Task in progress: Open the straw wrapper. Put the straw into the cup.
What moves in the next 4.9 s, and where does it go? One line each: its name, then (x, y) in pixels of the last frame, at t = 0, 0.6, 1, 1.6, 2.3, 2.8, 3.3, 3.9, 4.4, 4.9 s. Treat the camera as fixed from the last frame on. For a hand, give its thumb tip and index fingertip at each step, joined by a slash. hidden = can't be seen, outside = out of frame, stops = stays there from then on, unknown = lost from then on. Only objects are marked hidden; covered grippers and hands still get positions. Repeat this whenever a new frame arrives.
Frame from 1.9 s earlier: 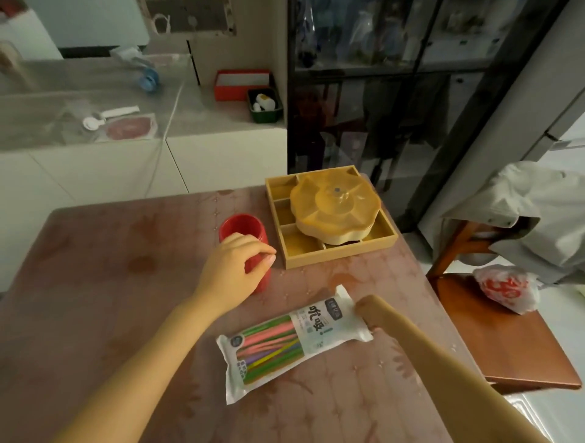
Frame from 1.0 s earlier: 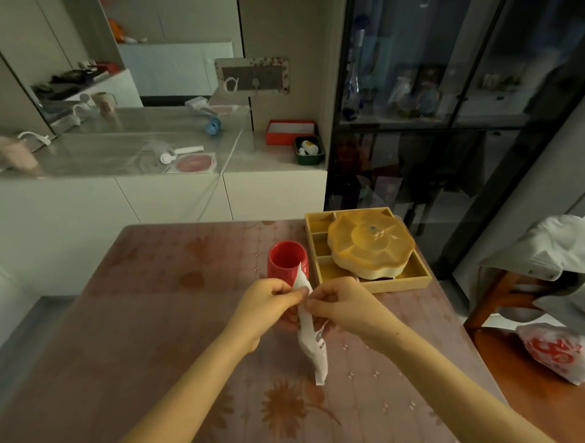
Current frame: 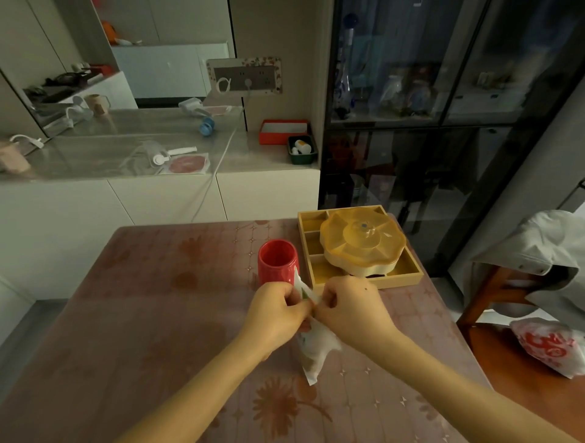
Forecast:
white plastic straw bag: (314, 340) (322, 334) (270, 327) (195, 299) (187, 266) (160, 211) (161, 293) (172, 302) (140, 328) (121, 333)
red cup: (278, 270) (278, 270) (278, 270) (275, 289) (284, 347) stops
bunch of green, orange, pink and blue straws: hidden hidden hidden hidden hidden hidden (278, 248) (306, 244) (352, 244) (387, 192)
left hand: (303, 301)/(298, 313) (351, 363)/(309, 266) (302, 316)/(276, 265) (227, 306)/(196, 245) (220, 303)/(266, 253) (229, 270)/(275, 233) (223, 298)/(240, 236) (235, 293)/(249, 240) (203, 324)/(204, 266) (183, 332)/(185, 274)
right hand: (319, 297)/(325, 303) (330, 284)/(332, 291) (320, 256)/(317, 265) (280, 279)/(283, 275) (316, 280)/(297, 291) (285, 252)/(263, 256) (259, 244)/(263, 223) (299, 223)/(268, 232) (350, 210)/(346, 243) (389, 147)/(382, 188)

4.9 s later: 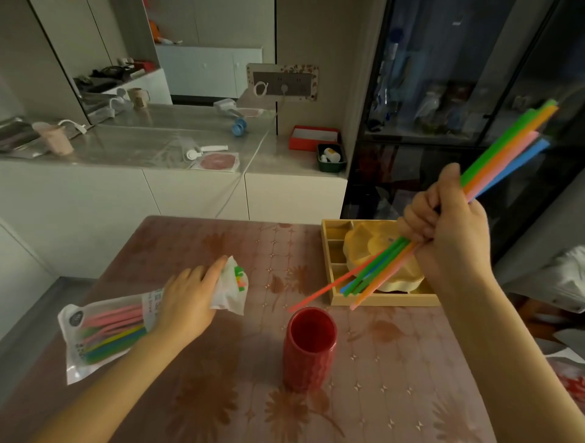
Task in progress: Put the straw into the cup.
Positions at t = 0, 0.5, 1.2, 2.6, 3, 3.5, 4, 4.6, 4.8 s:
white plastic straw bag: (151, 318) (167, 315) (185, 251) (203, 284) (198, 291) (163, 304) (172, 305) (183, 260) (195, 200)
bunch of green, orange, pink and blue straws: (443, 208) (320, 255) (309, 325) (309, 325) (309, 325) (309, 325) (309, 325) hidden hidden
bunch of green, yellow and pink straws: hidden hidden hidden (317, 244) (377, 232) (426, 237) (318, 301) (312, 326) (312, 326)
left hand: (208, 324)/(216, 267) (226, 312)/(232, 256) (241, 274)/(261, 212) (250, 290)/(278, 228) (259, 305)/(268, 241) (221, 293)/(222, 241) (232, 294)/(235, 240) (237, 277)/(260, 217) (253, 240)/(305, 205)
right hand: (448, 163)/(437, 204) (299, 240)/(305, 268) (375, 229)/(350, 220) (336, 220)/(312, 222) (443, 186)/(424, 199) (470, 156)/(458, 195) (294, 281)/(298, 296) (354, 223)/(333, 220) (345, 226)/(319, 223)

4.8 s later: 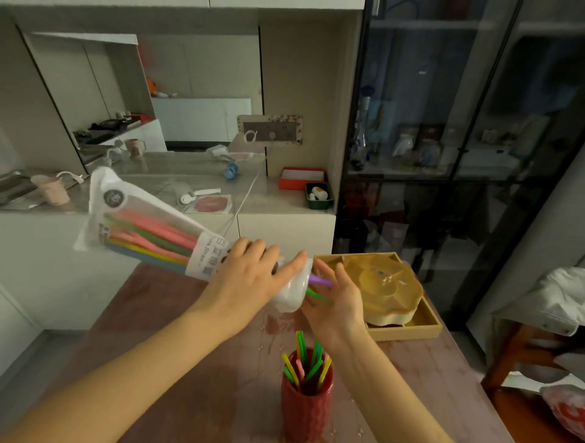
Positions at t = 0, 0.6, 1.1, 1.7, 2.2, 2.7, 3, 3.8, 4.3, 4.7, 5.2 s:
white plastic straw bag: (192, 248) (197, 253) (238, 349) (241, 362) (234, 368) (201, 370) (195, 369) (193, 352) (202, 357) (204, 361) (206, 355)
bunch of orange, purple and pink straws: hidden hidden (310, 277) (329, 281) (342, 269) (426, 264) (408, 290) (340, 271) (314, 300) (307, 344) (306, 372)
left hand: (247, 282)/(294, 247) (243, 289)/(287, 248) (286, 320)/(296, 279) (284, 342)/(290, 313) (285, 341)/(288, 306) (250, 341)/(252, 306) (243, 333)/(244, 299) (245, 318)/(245, 281) (252, 322)/(251, 282) (252, 327)/(252, 297) (254, 321)/(254, 291)
right hand: (332, 264)/(309, 262) (337, 256)/(314, 255) (301, 257)/(286, 253) (376, 222)/(358, 231) (363, 228)/(336, 238) (483, 211)/(458, 232) (435, 220)/(428, 256) (339, 223)/(340, 261) (298, 267)/(307, 300) (289, 336)/(292, 305) (305, 311)/(306, 284)

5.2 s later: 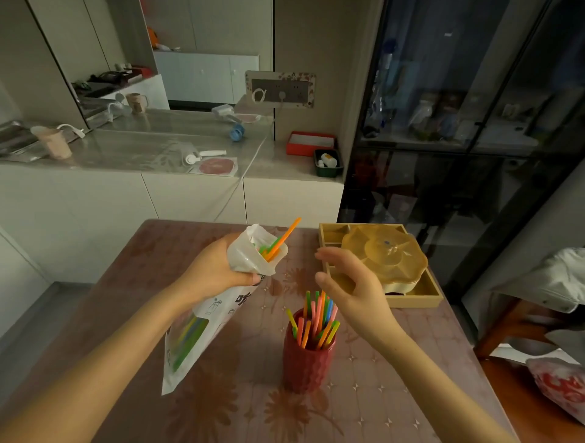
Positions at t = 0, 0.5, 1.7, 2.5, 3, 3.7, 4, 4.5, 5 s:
white plastic straw bag: (214, 309) (206, 256) (242, 311) (249, 324) (210, 325) (201, 321) (203, 318) (209, 314) (209, 314)
bunch of green and orange straws: hidden hidden (316, 246) (336, 246) (447, 219) (363, 235) (352, 258) (342, 241) (318, 269)
left hand: (262, 280)/(262, 251) (274, 272)/(295, 227) (291, 282)/(304, 253) (300, 297)/(308, 267) (264, 305)/(268, 276) (251, 294)/(256, 266) (252, 292)/(256, 264) (259, 288)/(262, 259) (257, 287)/(257, 263)
right hand: (314, 271)/(316, 246) (363, 227)/(342, 219) (317, 232)/(292, 230) (341, 216)/(312, 225) (518, 154)/(488, 184) (355, 177)/(360, 210) (335, 212)/(339, 245) (318, 188)/(326, 217) (294, 227)/(301, 250)

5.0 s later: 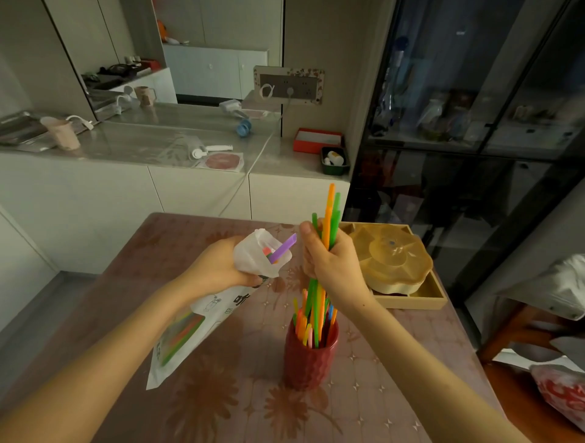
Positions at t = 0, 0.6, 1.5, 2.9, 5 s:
white plastic straw bag: (212, 309) (218, 305) (211, 115) (230, 315) (229, 342)
bunch of green and orange straws: (323, 267) (319, 323) hidden hidden hidden
thick bunch of multicolored straws: hidden hidden hidden (337, 239) (376, 238)
left hand: (261, 283)/(261, 259) (265, 281)/(267, 257) (298, 194)/(317, 189) (291, 293)/(299, 267) (286, 370)/(307, 343)
right hand: (300, 224)/(306, 248) (326, 259)/(328, 237) (329, 213)/(303, 205) (364, 191)/(358, 199) (382, 181)/(379, 199)

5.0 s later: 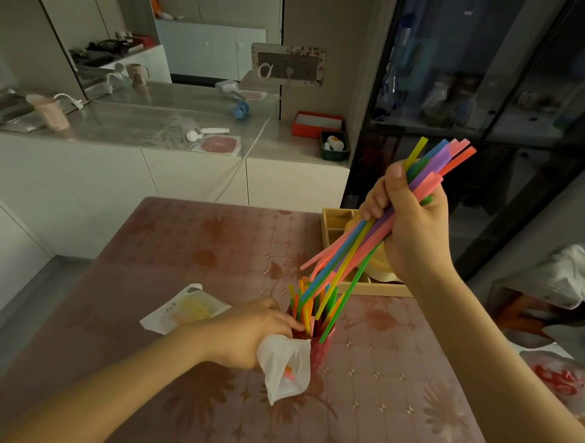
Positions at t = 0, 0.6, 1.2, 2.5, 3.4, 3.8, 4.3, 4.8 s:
white plastic straw bag: (224, 331) (220, 334) (220, 336) (222, 335) (239, 339) (236, 338) (240, 332) (231, 321)
thick bunch of multicolored straws: (379, 227) (405, 249) (378, 232) (349, 245) (326, 272) (321, 303) stops
pink straw: hidden hidden hidden hidden (338, 235) (338, 255) (410, 213) (386, 260)
left hand: (283, 358)/(304, 332) (279, 366)/(295, 336) (278, 363)/(291, 338) (287, 359)/(287, 348) (295, 355)/(298, 344) (288, 350)/(296, 336) (284, 355)/(307, 324) (267, 340)/(269, 311)
right hand: (388, 166)/(383, 185) (422, 190)/(421, 213) (393, 165)/(392, 179) (353, 191)/(351, 199) (304, 257)/(311, 260) (313, 264)/(317, 244) (420, 178)/(385, 207) (387, 232)/(369, 259)

